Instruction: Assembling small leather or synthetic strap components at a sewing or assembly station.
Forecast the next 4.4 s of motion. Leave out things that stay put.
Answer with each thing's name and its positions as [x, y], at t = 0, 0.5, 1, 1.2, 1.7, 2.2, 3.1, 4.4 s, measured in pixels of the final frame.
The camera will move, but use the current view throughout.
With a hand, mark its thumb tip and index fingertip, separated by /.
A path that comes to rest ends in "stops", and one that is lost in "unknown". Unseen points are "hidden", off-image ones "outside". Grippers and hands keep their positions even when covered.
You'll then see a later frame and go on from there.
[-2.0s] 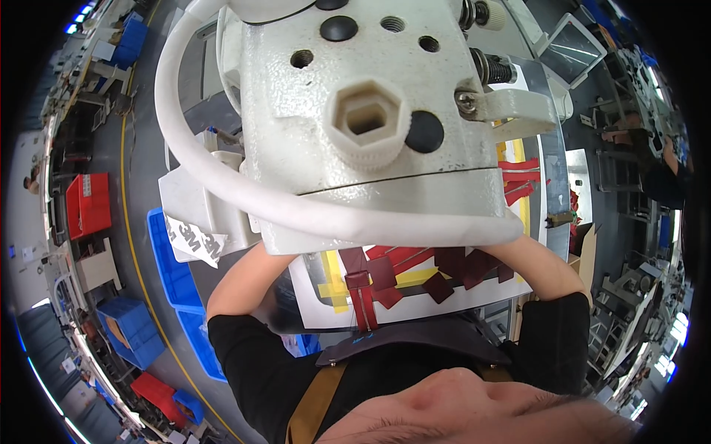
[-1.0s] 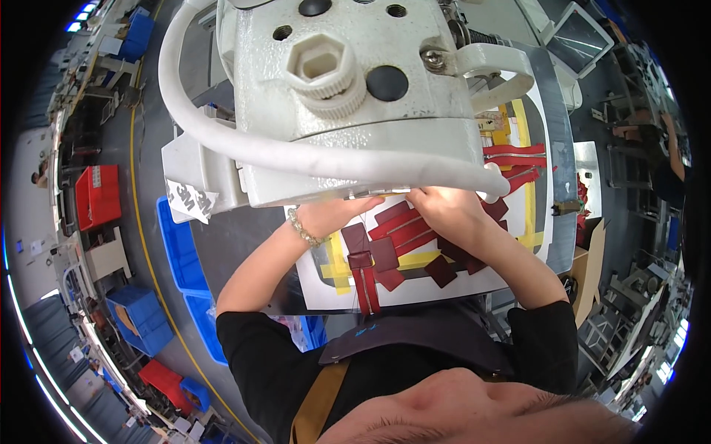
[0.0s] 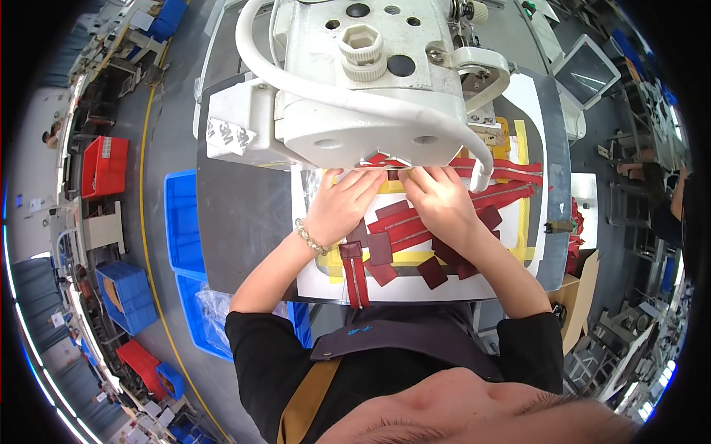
left hand: [365, 194]/[383, 175] [370, 195]/[382, 175] [372, 193]/[385, 173] [373, 192]/[387, 172] [369, 189]/[387, 169] [368, 191]/[388, 169] [363, 188]/[385, 168] [360, 188]/[359, 168]

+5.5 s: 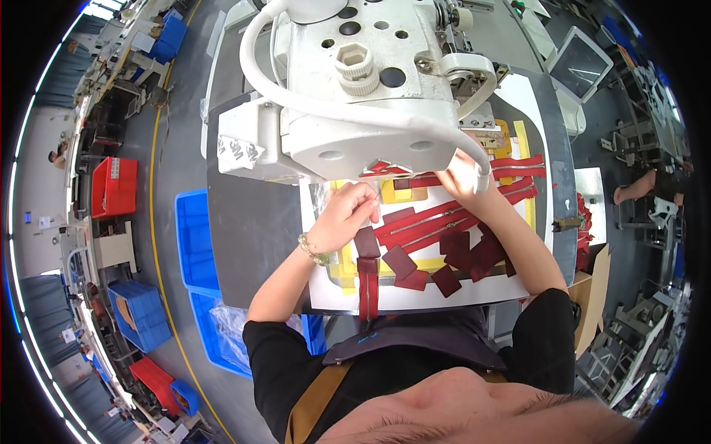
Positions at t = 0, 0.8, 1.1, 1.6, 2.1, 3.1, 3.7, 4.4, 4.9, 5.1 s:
red zipper with maroon end tab: [491, 169] [498, 169] [498, 169] [500, 171] [517, 179] [427, 293] [355, 286] [362, 289] [381, 272] [393, 269]
left hand: [373, 204]/[372, 209] [377, 204]/[381, 209] [376, 205]/[382, 210] [379, 208]/[381, 210] [389, 240]/[393, 239] [345, 269]/[358, 278] [353, 221]/[344, 241] [370, 241]/[358, 238] [373, 229]/[349, 237] [371, 225]/[346, 231]
right hand: [429, 166]/[429, 152] [425, 181]/[428, 170] [425, 176]/[427, 165] [398, 174]/[417, 174] [455, 194]/[460, 185] [438, 328]/[408, 322] [363, 322]/[323, 299] [365, 329]/[331, 320] [381, 324]/[364, 275] [385, 306]/[383, 252]

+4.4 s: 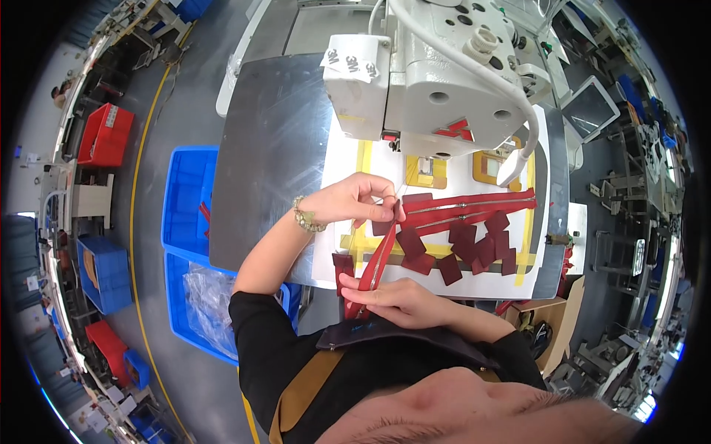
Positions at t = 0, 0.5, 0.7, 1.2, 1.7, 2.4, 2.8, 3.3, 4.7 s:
red zipper with maroon end tab: [377, 264] [395, 251] [408, 250] [408, 261] [400, 267] [402, 271] [401, 284] [405, 282] [406, 277]
chain of red zippers with maroon tabs: [345, 283] [345, 283] [345, 283] [345, 283] [345, 283] [345, 283] [345, 283] [345, 283] [356, 262]
left hand: [392, 218]/[380, 213] [395, 208]/[370, 212] [394, 203]/[368, 205] [387, 192]/[357, 188] [389, 218]/[375, 211] [373, 245]/[383, 232] [330, 326]/[328, 295] [372, 264]/[366, 243] [347, 262]/[319, 251]
right hand: [370, 308]/[341, 292] [384, 306]/[376, 252] [391, 288]/[398, 233] [414, 289]/[398, 259] [400, 313]/[392, 296] [398, 232]/[385, 244] [407, 218]/[391, 236] [416, 212]/[397, 229] [418, 208]/[399, 224]

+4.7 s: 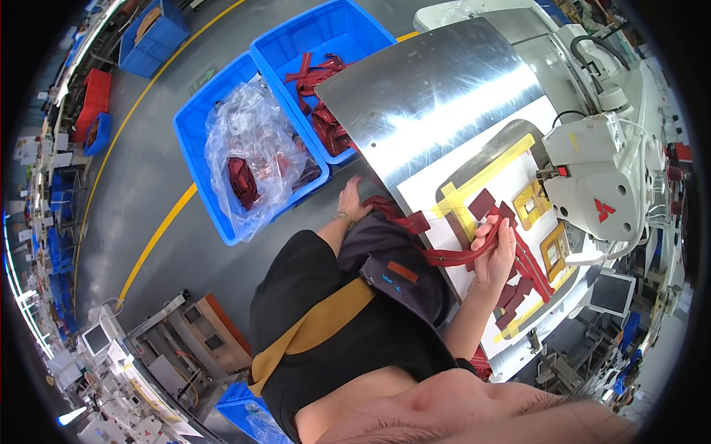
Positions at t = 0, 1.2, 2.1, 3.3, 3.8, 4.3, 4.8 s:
red zipper with maroon end tab: [453, 258] [449, 258] [454, 246] [465, 211] [463, 212] [460, 202] [446, 198]
chain of red zippers with maroon tabs: [391, 212] [386, 216] [333, 92] [444, 60] stops
left hand: [372, 205]/[362, 176] [372, 214]/[377, 201] [299, 18]/[293, 20] [496, 160]/[462, 145] [493, 147]/[493, 164] [490, 135]/[508, 150] [502, 157]/[508, 161]
right hand: [509, 221]/[491, 218] [504, 222]/[485, 218] [514, 215]/[495, 207] [470, 221]/[456, 194] [467, 227]/[456, 208] [458, 227]/[443, 214] [413, 238]/[405, 215]

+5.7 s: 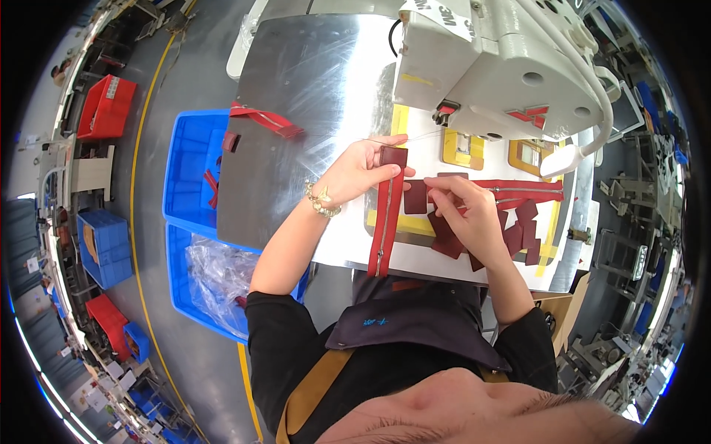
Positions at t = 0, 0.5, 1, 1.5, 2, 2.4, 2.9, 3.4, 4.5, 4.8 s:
left hand: [398, 170]/[407, 139] [399, 183]/[407, 139] [395, 185]/[403, 141] [396, 184]/[403, 140] [394, 187]/[404, 140] [396, 184]/[403, 139] [393, 183]/[401, 137] [393, 183]/[403, 137] [392, 183]/[401, 140] [393, 175]/[402, 159]
right hand: [436, 195]/[431, 182] [421, 162]/[412, 164] [404, 161]/[406, 169] [407, 159]/[411, 171] [407, 160]/[413, 172] [409, 155]/[415, 173] [405, 164]/[410, 171] stops

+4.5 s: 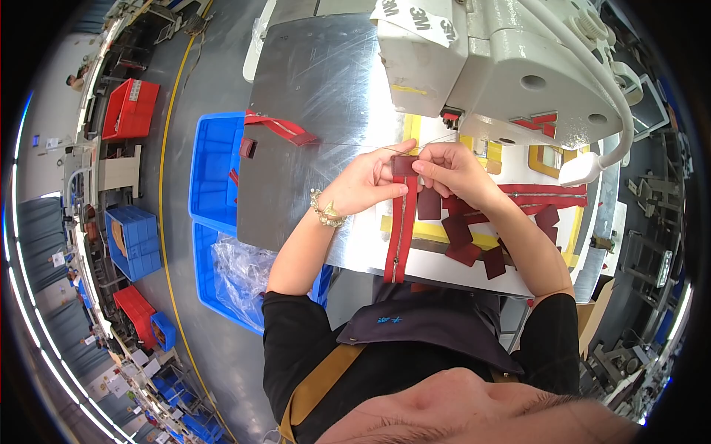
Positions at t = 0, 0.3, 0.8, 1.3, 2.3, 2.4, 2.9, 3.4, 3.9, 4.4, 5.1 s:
red zipper with maroon end tab: [401, 225] [403, 226] [392, 224] [394, 220] [384, 210] stops
maroon leather square: [463, 254] [463, 254] [463, 254] [463, 254] [463, 254] [463, 254] [481, 270] [501, 288] [484, 282] [482, 269] [482, 257]
left hand: [405, 189]/[415, 143] [406, 181]/[416, 163] [396, 162]/[394, 183] [397, 154]/[392, 177] [451, 251]/[463, 236] [459, 259]/[475, 243] [499, 255]/[500, 249] [497, 282]/[501, 274] [478, 302]/[480, 290] [478, 276]/[471, 278] [477, 255]/[469, 260]
right hand: [416, 165]/[424, 178] [415, 166]/[424, 178] [414, 173]/[421, 179] [421, 170]/[420, 175] [490, 290]/[495, 283] [488, 285]/[494, 279] [490, 288]/[497, 279] [502, 270]/[501, 268] [484, 277]/[485, 279] [481, 282]/[484, 267] [487, 260]/[487, 257]

